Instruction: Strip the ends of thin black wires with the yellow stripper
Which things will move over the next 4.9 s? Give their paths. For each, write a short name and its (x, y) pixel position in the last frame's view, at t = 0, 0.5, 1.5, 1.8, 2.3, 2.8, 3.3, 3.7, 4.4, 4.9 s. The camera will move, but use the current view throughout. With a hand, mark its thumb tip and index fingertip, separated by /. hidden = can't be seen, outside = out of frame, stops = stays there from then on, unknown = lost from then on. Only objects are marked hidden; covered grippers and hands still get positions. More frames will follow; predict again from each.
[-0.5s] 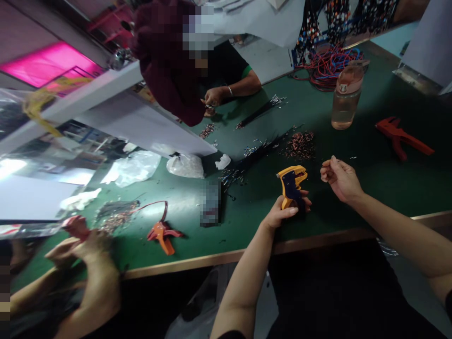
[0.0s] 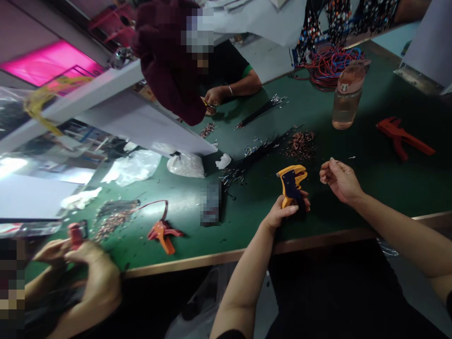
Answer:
yellow and black wire stripper: (292, 187) (291, 189) (276, 180) (281, 181) (285, 180) (286, 181) (286, 181) stops
thin black wire: (330, 163) (328, 164) (327, 177) (326, 187) (324, 197) stops
left hand: (297, 209)/(306, 195) (300, 205)/(300, 203) (289, 199)/(293, 182) (291, 202)/(297, 184) (293, 202)/(301, 186) (294, 201)/(299, 187) (294, 201)/(302, 188) (295, 200)/(300, 190) (299, 199)/(300, 198) (301, 197)/(297, 201)
right hand: (330, 159)/(322, 169) (329, 160)/(322, 170) (317, 176)/(310, 180) (315, 187)/(306, 187) (309, 197)/(298, 198) (309, 197)/(298, 199) (309, 198)/(297, 199) (308, 200)/(296, 201) (308, 199)/(297, 202) (309, 196)/(299, 198)

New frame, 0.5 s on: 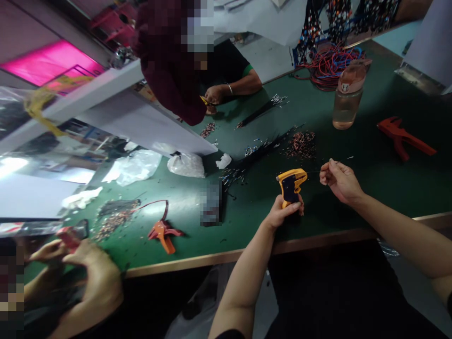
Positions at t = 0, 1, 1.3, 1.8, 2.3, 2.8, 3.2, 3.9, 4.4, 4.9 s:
yellow and black wire stripper: (291, 189) (276, 180) (281, 181) (285, 180) (286, 181) (286, 181) (287, 181) (287, 183) (289, 182) (290, 184)
thin black wire: (329, 164) (328, 177) (326, 187) (325, 197) (325, 197) (324, 198) (322, 199) (323, 198) (322, 195) (327, 188)
left hand: (301, 205)/(301, 203) (289, 199)/(294, 182) (291, 202)/(297, 184) (294, 202)/(301, 186) (294, 201)/(300, 187) (294, 201)/(303, 188) (296, 200)/(300, 190) (300, 199)/(300, 198) (301, 197)/(297, 201) (302, 203)/(304, 191)
right hand: (329, 160)/(323, 170) (318, 176)/(311, 180) (316, 187)/(306, 187) (310, 197)/(299, 198) (310, 197)/(298, 199) (309, 198)/(298, 199) (309, 200)/(297, 201) (308, 199)/(297, 202) (309, 196)/(299, 198) (315, 189)/(307, 191)

